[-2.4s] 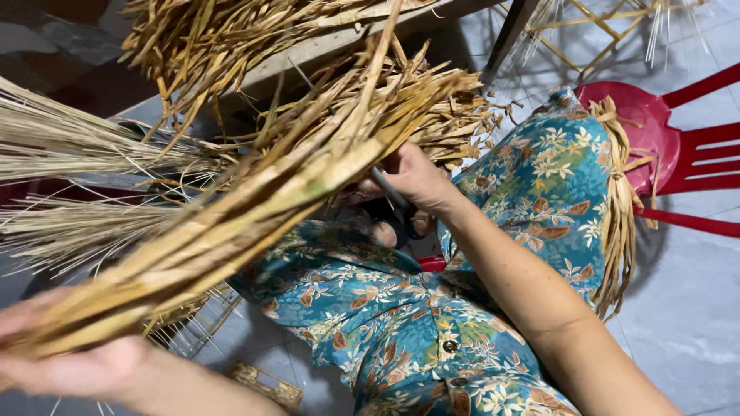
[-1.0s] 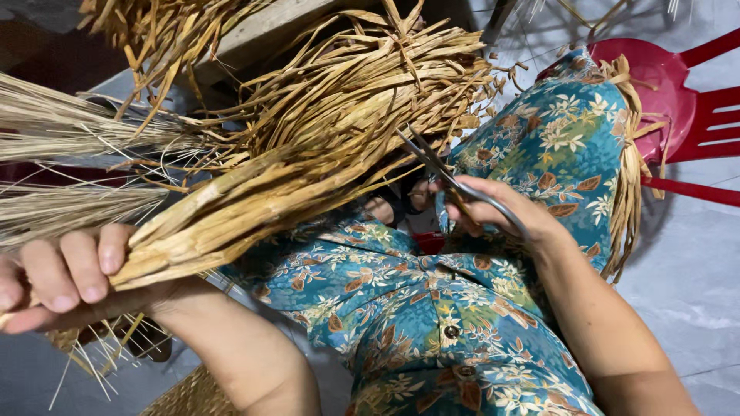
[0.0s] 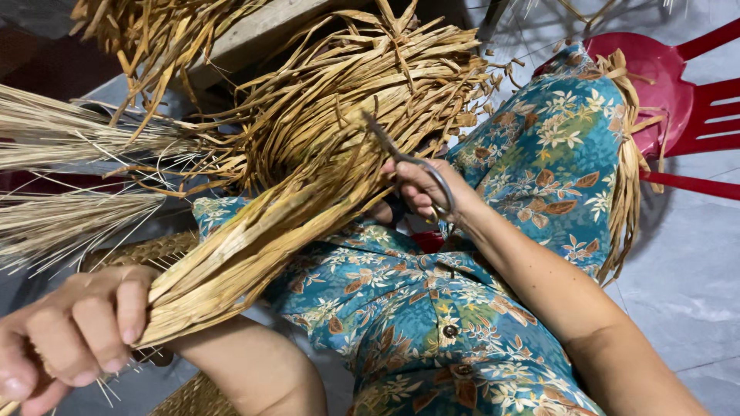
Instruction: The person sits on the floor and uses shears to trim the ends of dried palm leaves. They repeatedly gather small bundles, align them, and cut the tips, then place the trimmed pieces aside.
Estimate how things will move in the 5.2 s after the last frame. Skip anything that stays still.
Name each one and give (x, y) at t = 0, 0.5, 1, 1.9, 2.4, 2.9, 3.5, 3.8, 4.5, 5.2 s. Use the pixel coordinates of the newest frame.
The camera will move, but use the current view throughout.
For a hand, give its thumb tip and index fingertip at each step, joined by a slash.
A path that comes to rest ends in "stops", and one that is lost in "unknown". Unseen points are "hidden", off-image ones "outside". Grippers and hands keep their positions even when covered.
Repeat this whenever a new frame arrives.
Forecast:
metal shears: (401, 158) (407, 237) (382, 211) (336, 164) (384, 188) (480, 198) (442, 188) (433, 192) (477, 188) (439, 186)
large bundle of dried palm leaves: (254, 243) (241, 240) (268, 250) (376, 189) (327, 179) (307, 177) (334, 190) (337, 190) (312, 183) (325, 199)
left hand: (23, 415)/(21, 394) outside/(34, 382) (25, 343)/(35, 327) (410, 199)/(381, 161) (345, 169)/(331, 140) (314, 185)/(297, 158) (347, 201)/(343, 181) (345, 201)/(338, 192) (298, 186)/(297, 165) (304, 179)/(308, 174)
right hand: (399, 167)/(386, 171) (410, 259)/(405, 234) (374, 205)/(368, 185) (377, 207)/(381, 193) (393, 207)/(392, 170) (462, 213)/(465, 176) (438, 235)/(442, 175) (433, 233)/(434, 180) (466, 218)/(459, 182) (431, 217)/(433, 185)

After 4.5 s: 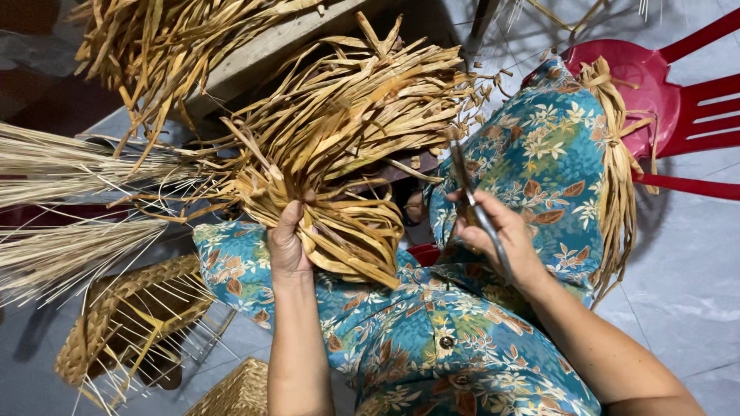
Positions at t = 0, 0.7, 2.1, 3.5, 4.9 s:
metal shears: (471, 202) (434, 201) (413, 180) (436, 222) (408, 219)
large bundle of dried palm leaves: (310, 202) (322, 218) (330, 228) (300, 244) (285, 230)
left hand: (296, 206)/(294, 185) (301, 199)/(305, 194) (303, 213)/(324, 203) (280, 247)/(288, 212) (248, 220)/(270, 195)
right hand: (461, 233)/(454, 197) (428, 232)/(428, 200) (416, 203)/(403, 192) (444, 240)/(419, 232) (408, 241)/(398, 228)

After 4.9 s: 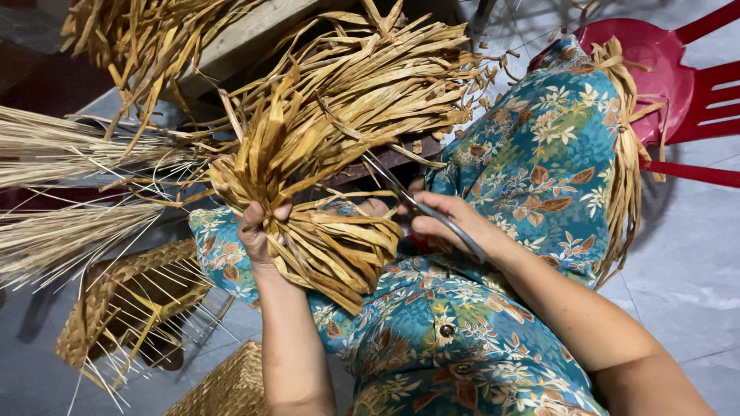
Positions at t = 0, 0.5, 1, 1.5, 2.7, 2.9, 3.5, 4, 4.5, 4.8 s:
metal shears: (412, 205) (430, 191) (421, 181) (461, 169) (428, 163) (411, 153) (467, 154) (525, 168) (488, 166) (484, 167)
large bundle of dried palm leaves: (287, 214) (290, 216) (296, 217) (292, 217) (293, 217) (300, 218) (326, 204) (359, 190) (389, 179) (386, 179)
left hand: (249, 202)/(271, 177) (253, 209)/(276, 183) (264, 209)/(288, 182) (264, 210)/(285, 181) (260, 214)/(286, 187) (271, 214)/(292, 183) (328, 211)/(325, 178) (374, 203)/(370, 186) (390, 199)/(396, 151) (387, 199)/(398, 155)
right hand: (411, 226)/(401, 213) (426, 210)/(417, 205) (423, 219)/(430, 170) (452, 209)/(463, 158) (445, 194)/(439, 150) (429, 186)/(422, 140) (450, 172)/(458, 152) (507, 215)/(497, 163) (479, 211)/(486, 158) (477, 204)/(481, 165)

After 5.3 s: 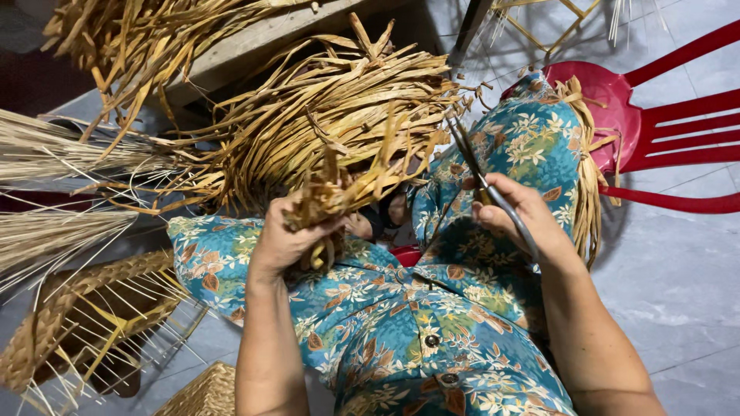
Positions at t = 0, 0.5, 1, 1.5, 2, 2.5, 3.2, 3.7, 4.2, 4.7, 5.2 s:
metal shears: (483, 185) (478, 179) (404, 170) (521, 83) outside outside (505, 107) (482, 114) (473, 108) (437, 138) (430, 132)
large bundle of dried palm leaves: (330, 202) (330, 193) (356, 161) (477, 97) (537, 67) hidden hidden hidden hidden hidden hidden
small bunch of dried palm leaf strips: hidden hidden hidden hidden hidden hidden hidden hidden (379, 112) (377, 67) (388, 102)
left hand: (341, 225)/(338, 196) (334, 200)/(316, 174) (389, 166)/(359, 115) (464, 223)/(443, 145) (379, 211)/(384, 161) unknown
right hand: (477, 213)/(467, 185) (473, 200)/(462, 181) (382, 237)/(397, 156) (456, 153)/(485, 77) outside outside (500, 118)/(489, 110) (475, 126)/(468, 117) (466, 120)/(458, 112) (432, 156)/(429, 140) (418, 154)/(423, 135)

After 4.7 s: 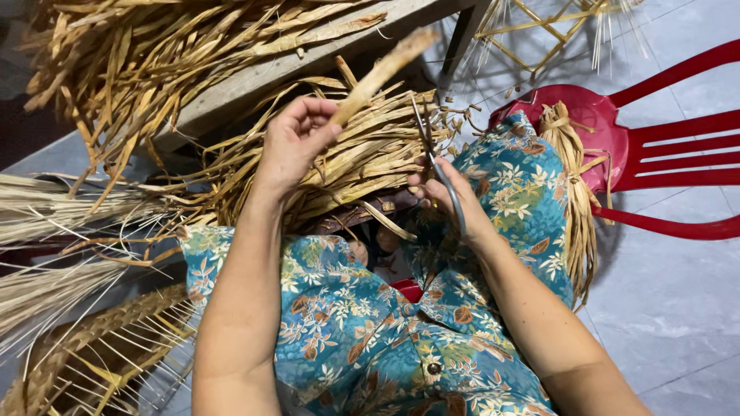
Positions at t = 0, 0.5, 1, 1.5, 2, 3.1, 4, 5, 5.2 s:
metal shears: (431, 159) (424, 154) (417, 154) (422, 152) (413, 155) (464, 138) (421, 159) (463, 141) (464, 142)
small bunch of dried palm leaf strips: (364, 92) (378, 126) (371, 110) (363, 127) (394, 129) (361, 115) (364, 115) (379, 153) (382, 154)
left hand: (340, 128)/(337, 113) (389, 150)/(382, 126) (363, 117)/(368, 117) (381, 127)/(377, 126) (391, 132)/(391, 130) (376, 121)/(367, 126) (382, 131)/(373, 122) (393, 173)/(385, 156) (392, 177)/(387, 157)
right hand: (428, 179)/(423, 161) (413, 177)/(417, 156) (405, 183)/(410, 158) (407, 182)/(415, 152) (392, 188)/(412, 148) (447, 155)/(447, 142) (410, 178)/(419, 156) (455, 151)/(448, 141) (456, 149)/(448, 139)

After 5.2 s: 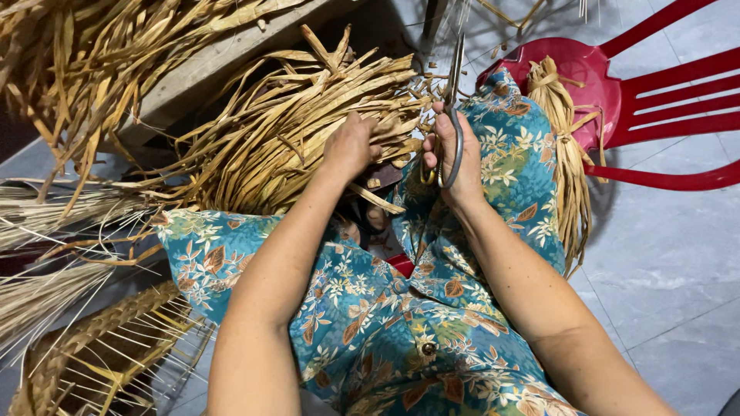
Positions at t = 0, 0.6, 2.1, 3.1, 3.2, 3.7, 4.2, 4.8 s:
metal shears: (451, 106) (407, 124) (455, 104) (399, 126) (397, 127) (402, 130) (447, 111) (428, 124)
small bunch of dried palm leaf strips: (368, 127) (346, 85) (375, 113) (357, 101) (360, 101) (370, 107) (362, 95) (344, 97)
left hand: (380, 151)/(373, 130) (363, 92)/(363, 91) (376, 131)/(371, 120) (379, 103)/(378, 102) (379, 104)/(379, 105) (389, 107)/(391, 118) (377, 104)/(365, 113) (363, 110)/(354, 114)
right hand: (443, 116)/(434, 106) (397, 148)/(402, 123) (442, 115)/(436, 107) (382, 153)/(399, 122) (380, 154)/(397, 122) (386, 149)/(394, 127) (430, 121)/(430, 113) (408, 136)/(412, 127)

